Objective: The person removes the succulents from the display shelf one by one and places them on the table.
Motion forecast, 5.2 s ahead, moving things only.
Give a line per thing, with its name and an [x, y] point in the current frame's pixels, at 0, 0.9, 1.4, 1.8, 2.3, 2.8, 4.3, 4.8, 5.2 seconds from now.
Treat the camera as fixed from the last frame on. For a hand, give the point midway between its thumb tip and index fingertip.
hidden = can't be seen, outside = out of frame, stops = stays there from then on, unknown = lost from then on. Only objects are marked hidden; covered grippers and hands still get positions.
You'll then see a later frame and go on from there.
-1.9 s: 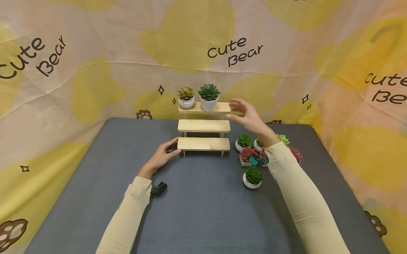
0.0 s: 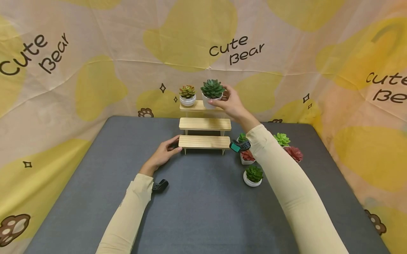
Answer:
large dark green succulent in white pot: [212, 94] [226, 106] [233, 118] [241, 127] [248, 138] [259, 147] [281, 167] [279, 173] [278, 175]
right hand: [210, 93] [225, 106] [231, 118] [239, 127] [248, 138] [259, 147] [280, 169] [279, 173] [278, 175]

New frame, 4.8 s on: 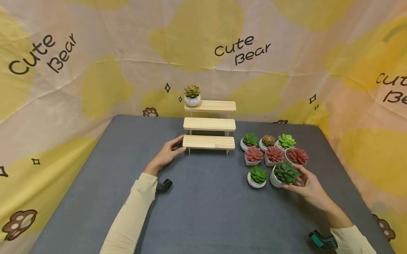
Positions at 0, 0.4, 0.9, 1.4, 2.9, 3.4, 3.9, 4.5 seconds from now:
right hand: [284, 175] [283, 177] [283, 177] [282, 177] [290, 152] [272, 132] [258, 121] [239, 113]

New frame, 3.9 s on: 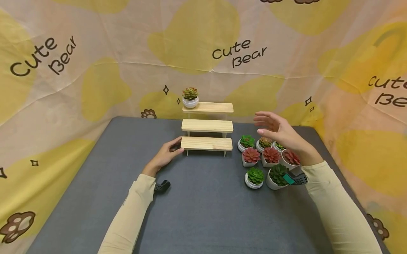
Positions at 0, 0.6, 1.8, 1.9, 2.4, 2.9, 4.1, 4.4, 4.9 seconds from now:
yellow-green succulent in round white pot: [190, 97] [190, 97] [190, 97] [190, 97] [191, 97] [191, 98] [208, 93] [220, 95] [228, 97]
right hand: [254, 122] [236, 114] [195, 94] [193, 94] [191, 94] [188, 98] [206, 95] [217, 95] [226, 98]

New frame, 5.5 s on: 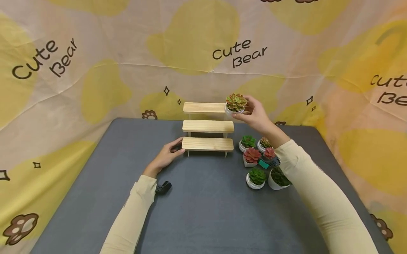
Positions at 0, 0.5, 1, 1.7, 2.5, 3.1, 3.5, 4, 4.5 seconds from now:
yellow-green succulent in round white pot: [236, 105] [239, 115] [249, 119] [260, 128] [273, 137] [287, 145] [292, 150] [302, 155] [310, 165]
right hand: [233, 107] [236, 117] [245, 121] [256, 129] [269, 138] [283, 147] [287, 152] [298, 158] [306, 167]

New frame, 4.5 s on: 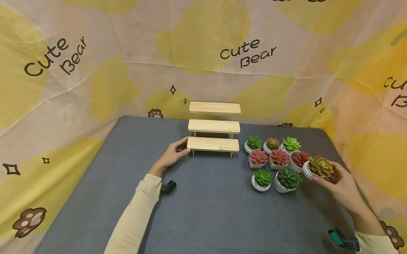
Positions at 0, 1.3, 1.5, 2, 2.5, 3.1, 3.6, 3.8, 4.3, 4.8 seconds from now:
yellow-green succulent in round white pot: [318, 169] [316, 182] stops
right hand: [315, 170] [312, 183] [311, 183] [311, 183] [311, 183] [312, 184] [311, 181] [311, 181] [315, 177] [326, 167]

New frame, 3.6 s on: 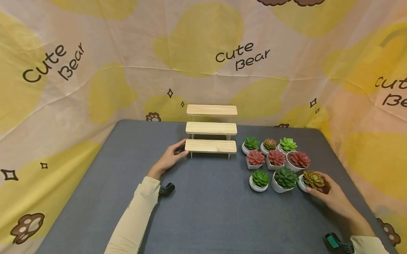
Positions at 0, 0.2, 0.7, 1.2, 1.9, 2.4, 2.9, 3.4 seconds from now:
right hand: [308, 181] [308, 180] [312, 176] [322, 166] [312, 156] [292, 150] [276, 143] [263, 139]

